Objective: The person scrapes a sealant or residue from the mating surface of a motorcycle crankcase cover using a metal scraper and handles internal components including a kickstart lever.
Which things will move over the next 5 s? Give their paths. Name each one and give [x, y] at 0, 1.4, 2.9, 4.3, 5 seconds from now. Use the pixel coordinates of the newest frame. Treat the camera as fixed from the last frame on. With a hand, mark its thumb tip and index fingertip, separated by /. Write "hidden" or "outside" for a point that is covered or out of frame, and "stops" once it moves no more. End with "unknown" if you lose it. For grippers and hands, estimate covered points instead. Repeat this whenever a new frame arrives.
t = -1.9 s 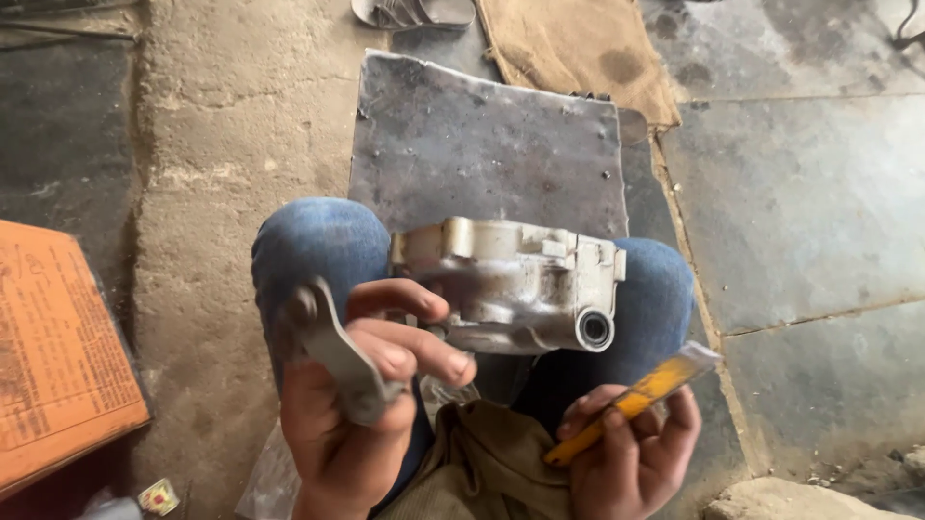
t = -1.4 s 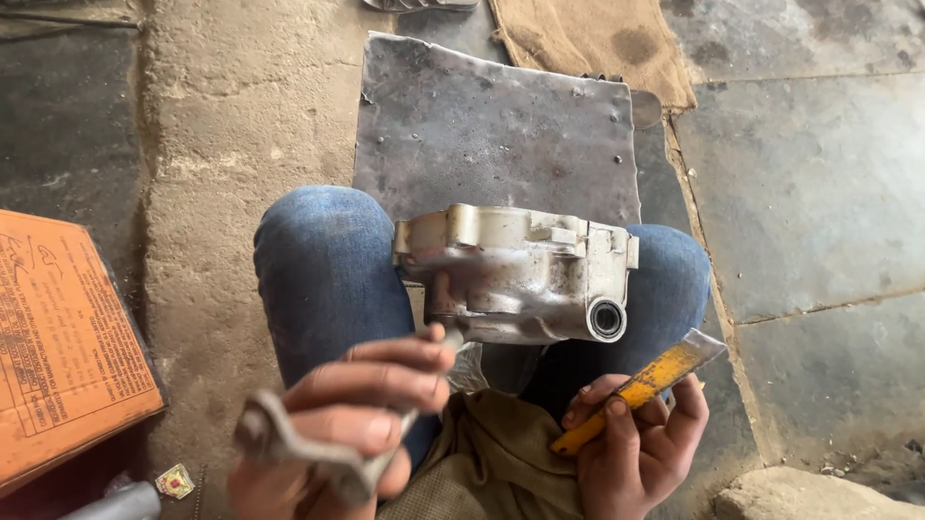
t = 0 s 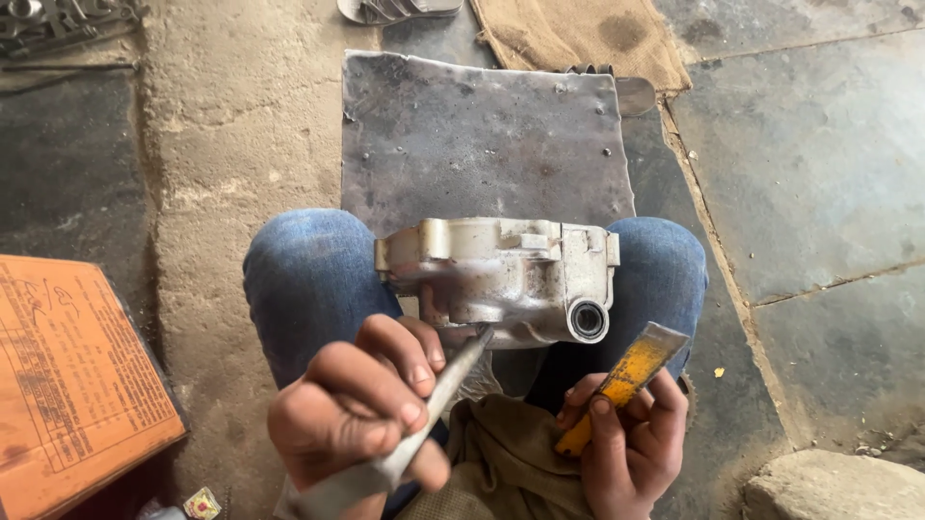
metal shaft with lever arm: [412, 433] [471, 400] [489, 421] [477, 390] [415, 440]
yellow metal scraper blade: [623, 387] [602, 387] [598, 391] [602, 392] [612, 390]
left hand: [428, 483]/[383, 437] [503, 441]/[496, 460] [558, 446]/[515, 359] [512, 438]/[509, 443] [430, 389]/[390, 374]
right hand: [607, 401]/[639, 357] [585, 402]/[603, 369] [584, 407]/[596, 372] [588, 410]/[600, 375] [598, 404]/[611, 371]

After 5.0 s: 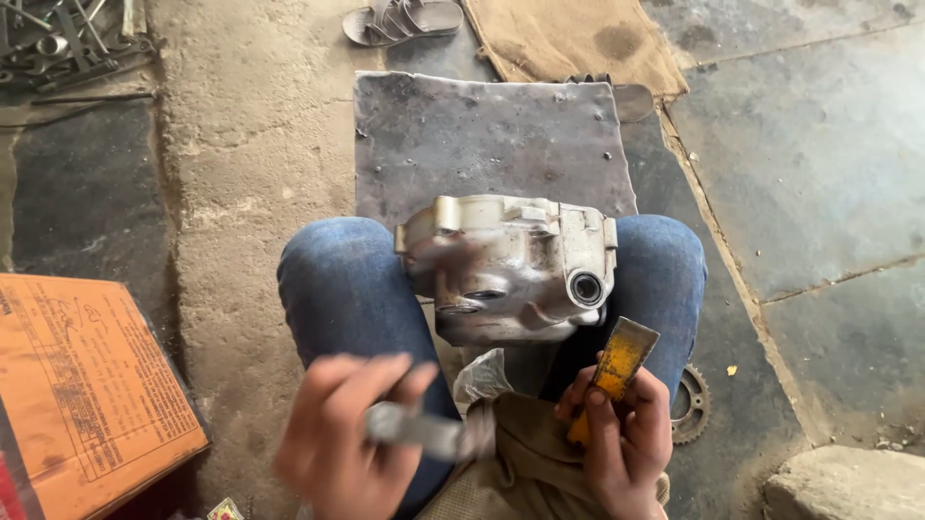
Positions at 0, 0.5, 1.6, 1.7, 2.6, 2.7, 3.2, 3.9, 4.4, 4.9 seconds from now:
silver crankcase cover: [506, 267] [506, 267] [522, 256] [523, 250] [478, 244] [480, 239] [487, 221] [487, 206] [497, 163] [497, 162]
metal shaft with lever arm: [419, 430] [436, 310] [463, 282] [465, 270] [450, 130] [453, 126] [393, 113] [406, 243] [418, 231] [399, 223]
yellow metal scraper blade: [613, 378] [593, 377] [594, 377] [595, 377] [602, 381] [612, 385] [654, 376] [604, 313] [603, 253] [627, 256]
left hand: [431, 382]/[392, 368] [478, 299]/[447, 178] [485, 276]/[483, 153] [469, 263]/[489, 141] [461, 165]/[447, 103] [465, 156]/[456, 110] [413, 101]/[412, 99] [403, 215]/[414, 224] [408, 205]/[423, 209] [396, 200]/[409, 195]
right hand: [600, 393]/[611, 360] [582, 395]/[590, 361] [583, 395]/[590, 363] [584, 394]/[590, 362] [592, 395]/[600, 366] [600, 396]/[610, 369] [637, 384]/[649, 356] [617, 298]/[588, 292] [610, 257]/[575, 243] [644, 260]/[596, 253]

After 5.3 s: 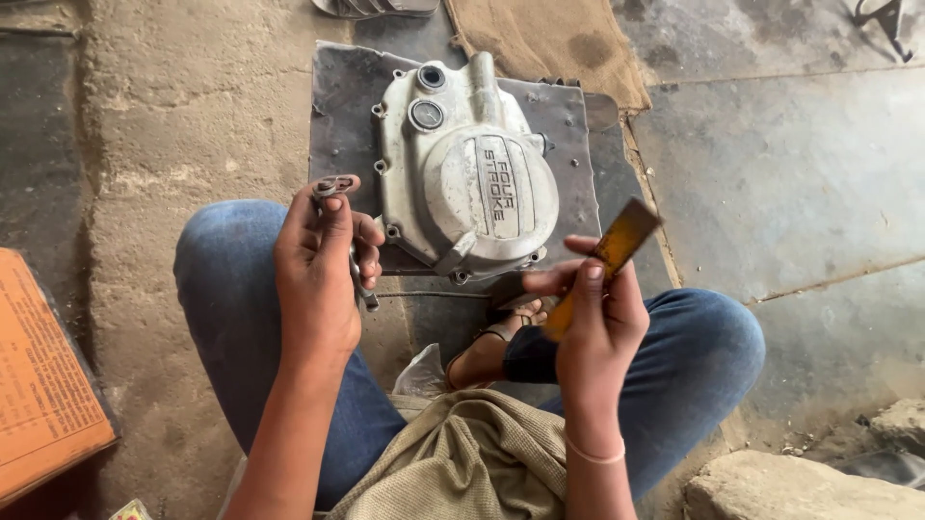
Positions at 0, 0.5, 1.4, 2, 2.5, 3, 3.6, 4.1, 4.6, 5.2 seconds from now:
silver crankcase cover: [467, 170] [460, 171] [500, 148] hidden hidden hidden hidden hidden hidden hidden
metal shaft with lever arm: [344, 224] [340, 232] [318, 225] [217, 169] [425, 91] hidden hidden outside outside outside
yellow metal scraper blade: [603, 269] [495, 270] [608, 219] hidden hidden hidden hidden hidden hidden hidden
left hand: [337, 196]/[358, 192] [336, 204]/[360, 196] [314, 193]/[346, 186] [212, 139]/[252, 129] [456, 113]/[519, 45] unknown
right hand: [591, 264]/[572, 246] [440, 264]/[508, 197] [563, 217]/[607, 181] unknown

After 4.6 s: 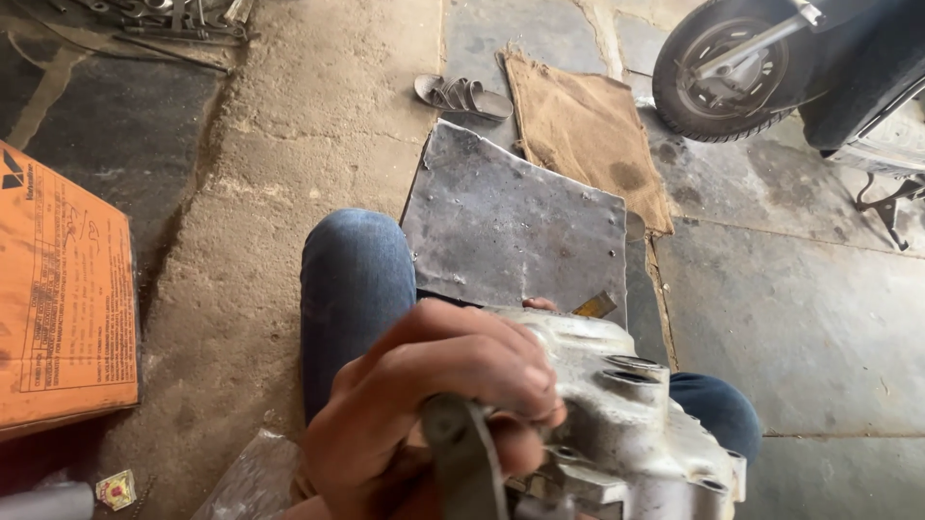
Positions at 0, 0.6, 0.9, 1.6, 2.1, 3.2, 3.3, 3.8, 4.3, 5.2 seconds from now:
silver crankcase cover: hidden hidden hidden hidden hidden [554, 313] [556, 311] [524, 326] [568, 341] [567, 333]
metal shaft with lever arm: [462, 448] [506, 441] [517, 422] [594, 215] [534, 206] [525, 191] [527, 190] [562, 210] [604, 288] [569, 280]
yellow metal scraper blade: hidden hidden hidden hidden hidden [477, 417] [480, 415] [469, 429] [492, 440] [504, 426]
left hand: [539, 428]/[526, 382] [585, 419]/[554, 399] [577, 369]/[552, 356] [628, 277]/[581, 165] [567, 260]/[532, 159] [542, 260]/[537, 148] [548, 248]/[543, 144] [573, 304]/[567, 155] [611, 263]/[688, 271] [558, 263]/[615, 245]

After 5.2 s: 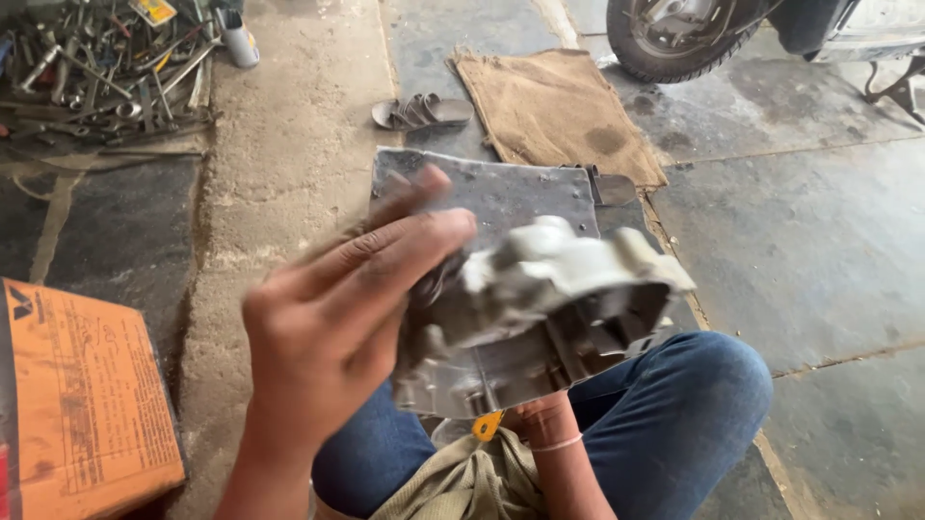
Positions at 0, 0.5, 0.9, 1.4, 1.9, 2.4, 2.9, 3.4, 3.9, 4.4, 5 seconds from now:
silver crankcase cover: [535, 318] [512, 329] [485, 293] [498, 247] [497, 245] [500, 255] [501, 256] [496, 234] [488, 217] [510, 228] [550, 217]
metal shaft with lever arm: [437, 282] [425, 298] [364, 262] [406, 255] [429, 273] [441, 281] [431, 277] [422, 230] [440, 219] hidden hidden
yellow metal scraper blade: [488, 425] [491, 423] [523, 428] [580, 372] [600, 327] [600, 327] [601, 327] [612, 297] [614, 320] [578, 282] [575, 313]
left hand: [432, 266]/[465, 237] [504, 412]/[423, 241] [408, 270]/[377, 215] [424, 240]/[411, 231] [430, 251]/[406, 266] [438, 197]/[376, 175] [441, 216]/[423, 215] [430, 171]/[418, 171] [443, 172]/[422, 179] [520, 203]/[489, 189] [595, 196]/[558, 176]
right hand: [549, 296]/[487, 276] [546, 286]/[485, 273] [562, 306]/[529, 314] [614, 288]/[586, 329] [594, 281]/[585, 319] [585, 290]/[575, 303] [589, 302]/[584, 298] [578, 290]/[583, 299] [619, 303]/[623, 287] [587, 305]/[586, 282] [587, 353]/[579, 299]

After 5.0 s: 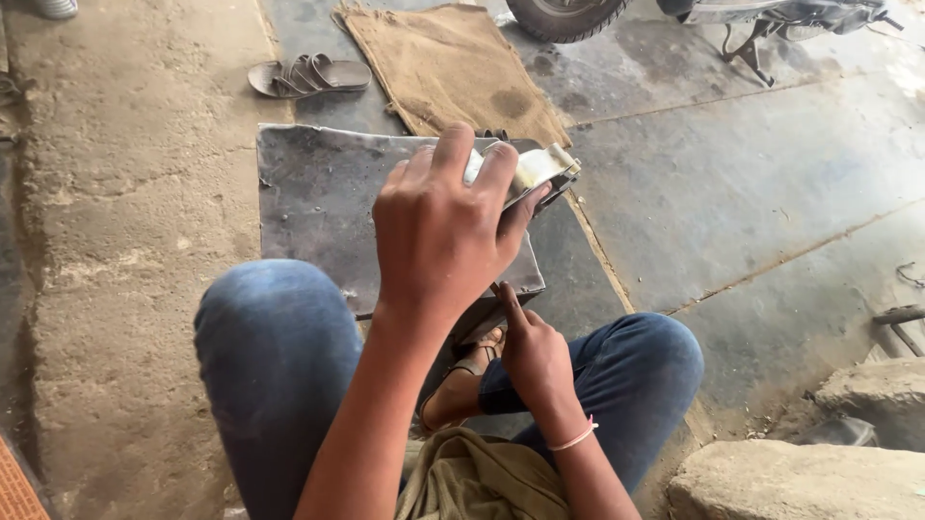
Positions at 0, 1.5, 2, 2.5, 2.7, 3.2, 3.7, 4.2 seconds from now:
silver crankcase cover: [491, 209] [508, 221] [495, 222] stops
yellow metal scraper blade: [502, 295] [509, 301] [545, 278] [529, 289] [523, 294] [527, 294] [532, 295] [513, 288]
left hand: [539, 184]/[498, 161] [556, 213]/[514, 179] [555, 211]/[514, 181] [560, 219]/[516, 189] [555, 220]/[514, 187] [538, 212]/[500, 178] [535, 205]/[494, 173] [530, 208]/[490, 167]
right hand: [515, 334]/[505, 281] [503, 312]/[507, 286] [553, 298]/[548, 267] [555, 306]/[544, 276] [537, 317]/[527, 290] [532, 316]/[517, 284] [542, 305]/[540, 288] [523, 313]/[522, 297]

